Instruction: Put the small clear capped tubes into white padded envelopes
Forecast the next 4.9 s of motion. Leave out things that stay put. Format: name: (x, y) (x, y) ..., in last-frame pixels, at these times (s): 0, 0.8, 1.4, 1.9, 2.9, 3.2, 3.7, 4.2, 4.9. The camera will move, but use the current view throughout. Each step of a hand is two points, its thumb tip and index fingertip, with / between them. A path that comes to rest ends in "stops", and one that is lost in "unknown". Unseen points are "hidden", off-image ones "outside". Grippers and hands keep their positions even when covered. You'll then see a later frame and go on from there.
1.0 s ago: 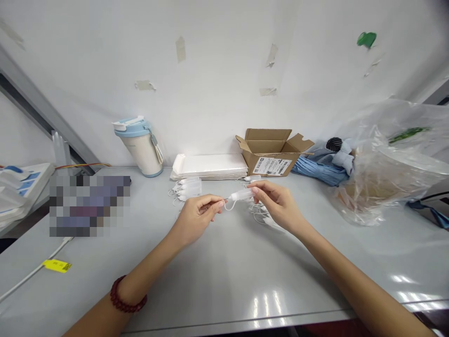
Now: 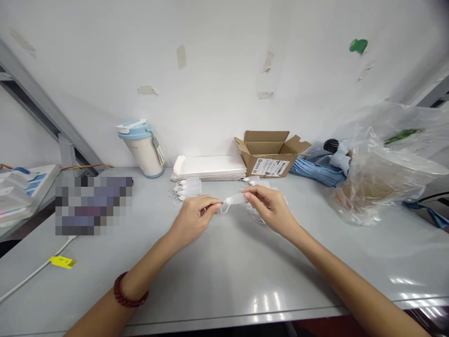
small clear tube with white cap: (236, 198) (236, 202) (235, 205) (235, 204) (234, 207) (207, 195) (202, 204) (209, 204) hidden
left hand: (219, 204)/(223, 213) (218, 206)/(222, 211) (219, 208)/(223, 214) (220, 206)/(221, 216) (222, 209)/(222, 214) (197, 199)/(191, 206) (191, 197)/(187, 194) (205, 202)/(204, 205) (216, 201)/(216, 201)
right hand: (247, 194)/(242, 198) (246, 193)/(248, 208) (243, 196)/(253, 214) (238, 203)/(237, 207) (239, 202)/(241, 211) (259, 185)/(261, 191) (264, 189)/(264, 182) (264, 190)/(267, 183) (255, 186)/(256, 191)

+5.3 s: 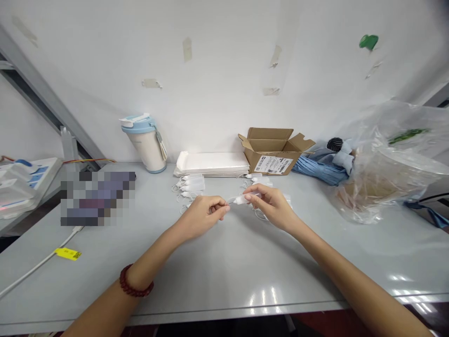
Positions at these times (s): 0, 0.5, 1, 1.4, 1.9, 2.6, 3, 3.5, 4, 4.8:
small clear tube with white cap: (243, 199) (249, 193) (247, 196) (247, 198) (246, 201) (241, 201) (242, 201) (244, 200) (243, 200) (196, 193)
left hand: (229, 208)/(228, 216) (229, 205)/(229, 216) (230, 201)/(229, 212) (233, 204)/(233, 213) (231, 208)/(233, 217) (230, 208)/(232, 212) (230, 203)/(229, 212) (230, 204)/(229, 212) (229, 201)/(226, 209) (190, 197)/(180, 203)
right hand: (245, 195)/(243, 198) (252, 187)/(250, 192) (248, 194)/(246, 196) (249, 193)/(247, 197) (247, 198)/(247, 203) (241, 199)/(241, 200) (243, 198)/(242, 200) (246, 194)/(246, 202) (244, 197)/(242, 199) (267, 180)/(260, 180)

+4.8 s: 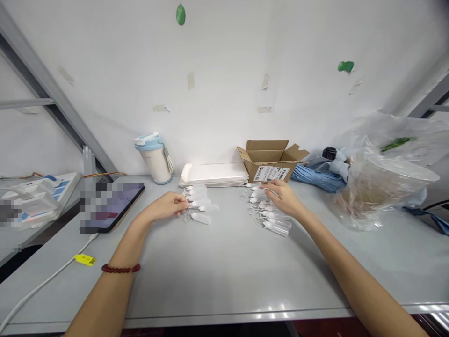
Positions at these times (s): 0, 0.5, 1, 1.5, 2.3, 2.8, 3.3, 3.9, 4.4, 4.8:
small clear tube with white cap: (261, 194) (261, 194) (262, 190) (240, 202) (240, 202) (239, 205) (238, 207) (236, 203) (236, 205) (238, 201)
left hand: (194, 206)/(185, 212) (196, 195)/(189, 204) (215, 200)/(212, 207) (222, 208)/(224, 209) (224, 203)/(223, 213) (225, 204)/(223, 213) (227, 208)/(224, 218) (223, 203)/(222, 211) (224, 206)/(222, 214) (221, 198)/(223, 208)
right hand: (266, 189)/(260, 189) (267, 192)/(258, 189) (265, 186)/(260, 185) (249, 196)/(245, 203) (249, 194)/(250, 208) (248, 197)/(250, 212) (247, 199)/(250, 216) (245, 204)/(244, 207) (246, 204)/(249, 214) (247, 202)/(248, 209)

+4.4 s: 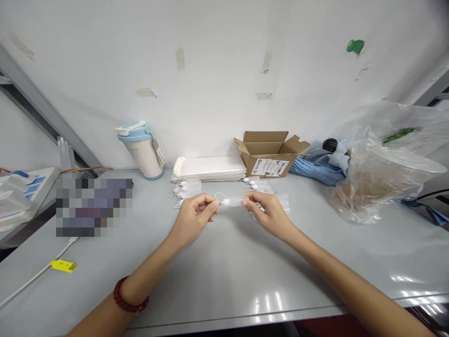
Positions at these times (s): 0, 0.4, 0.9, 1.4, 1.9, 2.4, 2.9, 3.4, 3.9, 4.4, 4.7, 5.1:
small clear tube with white cap: (233, 201) (234, 197) (203, 180) (192, 193) (193, 191) hidden hidden hidden hidden hidden hidden hidden
small clear tube with white cap: hidden hidden (258, 195) (258, 195) (258, 196) (256, 190) (244, 201) (239, 207) (238, 208) stops
left hand: (220, 203)/(218, 211) (216, 194)/(218, 205) (188, 182)/(187, 188) (177, 193)/(174, 201) (187, 187)/(186, 194) (201, 193)/(201, 200) (222, 206)/(223, 204) (224, 203)/(222, 211) (223, 203)/(222, 213) stops
right hand: (243, 200)/(247, 210) (244, 198)/(245, 205) (258, 185)/(257, 186) (262, 185)/(258, 183) (255, 193)/(252, 195) (253, 191)/(250, 189) (247, 196)/(241, 195) (242, 199)/(237, 208) (241, 200)/(236, 210) (236, 205)/(235, 213) (234, 208)/(232, 215) (235, 204)/(233, 212)

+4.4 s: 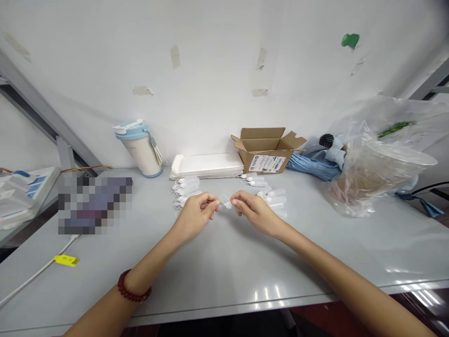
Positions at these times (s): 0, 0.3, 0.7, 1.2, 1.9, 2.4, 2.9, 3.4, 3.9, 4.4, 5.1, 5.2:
small clear tube with white cap: (233, 204) (233, 206) (232, 206) (233, 204) (229, 197) (230, 200) (227, 202) (195, 191) (191, 192) hidden hidden hidden
left hand: (221, 202)/(220, 208) (221, 203)/(221, 211) (221, 200)/(221, 210) (222, 200)/(220, 212) (217, 196)/(213, 208) (220, 199)/(216, 211) (216, 200)/(213, 207) (186, 189)/(182, 195) (182, 187)/(177, 193) (199, 194)/(198, 187) (197, 189)/(198, 191) (198, 190)/(200, 193)
right hand: (233, 200)/(232, 208) (230, 203)/(229, 210) (231, 199)/(230, 207) (232, 198)/(231, 205) (237, 195)/(234, 202) (238, 196)/(233, 201) (236, 199)/(232, 197) (248, 191)/(249, 196) (259, 186)/(259, 192) (259, 188)/(258, 193) (265, 194)/(264, 199) (268, 198)/(264, 200)

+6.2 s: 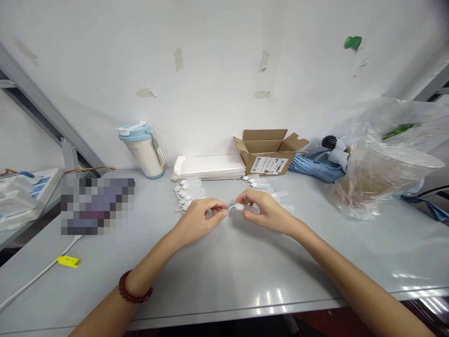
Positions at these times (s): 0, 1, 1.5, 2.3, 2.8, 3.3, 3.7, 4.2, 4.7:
small clear tube with white cap: (244, 207) (242, 207) (240, 207) (240, 209) (240, 210) (197, 179) (198, 204) (198, 207) hidden
left hand: (226, 212)/(229, 211) (225, 205)/(228, 214) (227, 203)/(229, 214) (226, 204)/(224, 219) (227, 209)/(223, 217) (184, 180)/(182, 184) (189, 196)/(182, 205) (180, 194)/(171, 205) (221, 211)/(216, 223)
right hand: (245, 212)/(238, 208) (240, 209)/(237, 203) (238, 210)/(237, 197) (238, 212)/(239, 201) (237, 213)/(238, 204) (255, 189)/(250, 181) (267, 189)/(259, 190) (274, 195)/(263, 194) (288, 205)/(280, 203)

